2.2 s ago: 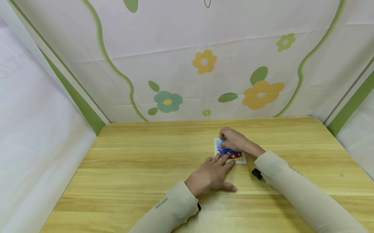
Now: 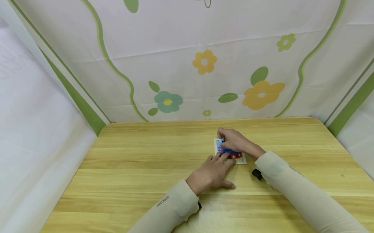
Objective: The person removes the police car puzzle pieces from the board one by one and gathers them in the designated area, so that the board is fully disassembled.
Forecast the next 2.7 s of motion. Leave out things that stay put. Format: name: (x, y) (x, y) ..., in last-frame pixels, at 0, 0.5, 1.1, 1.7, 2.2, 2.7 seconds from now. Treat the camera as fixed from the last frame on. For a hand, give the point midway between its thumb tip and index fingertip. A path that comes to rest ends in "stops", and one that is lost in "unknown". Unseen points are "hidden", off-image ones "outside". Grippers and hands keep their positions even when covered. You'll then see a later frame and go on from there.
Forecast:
light blue corner puzzle piece: (220, 142) (220, 142) (220, 142) (222, 141) (237, 136) (249, 135)
right hand: (221, 144) (222, 143) (223, 140) (223, 138) (239, 132) (252, 132)

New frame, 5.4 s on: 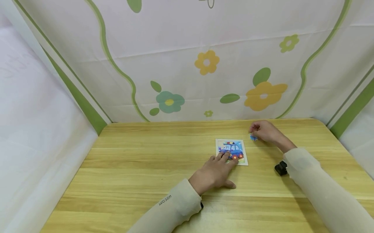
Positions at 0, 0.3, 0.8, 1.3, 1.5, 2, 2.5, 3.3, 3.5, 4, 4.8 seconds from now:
right hand: (252, 134) (240, 137) (229, 143) stops

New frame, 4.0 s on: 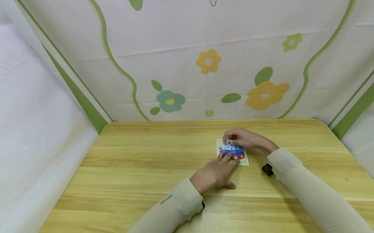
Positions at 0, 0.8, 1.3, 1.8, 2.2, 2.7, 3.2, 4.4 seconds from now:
puzzle piece with red siren: (229, 142) (230, 141) (230, 141) (231, 140) (240, 138) (252, 136) (263, 135) (270, 137)
right hand: (229, 144) (229, 144) (230, 143) (231, 139) (240, 137) (252, 135) (264, 133) (271, 134)

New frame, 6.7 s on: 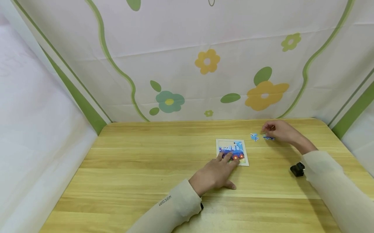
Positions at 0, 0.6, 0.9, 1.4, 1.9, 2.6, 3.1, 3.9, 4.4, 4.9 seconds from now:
right hand: (266, 133) (251, 136) (246, 139) (239, 144) (238, 148) (239, 148) (238, 147) (237, 144) stops

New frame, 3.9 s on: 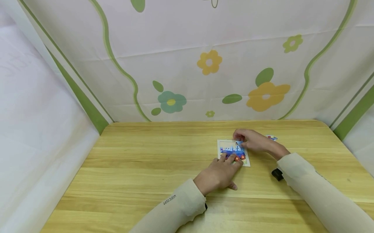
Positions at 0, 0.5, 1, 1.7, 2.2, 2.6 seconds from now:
blue corner puzzle piece with black spot: (240, 144) (239, 144) (240, 143) (251, 139) (267, 136) hidden
right hand: (238, 144) (238, 145) (238, 144) (250, 137) (267, 133) unknown

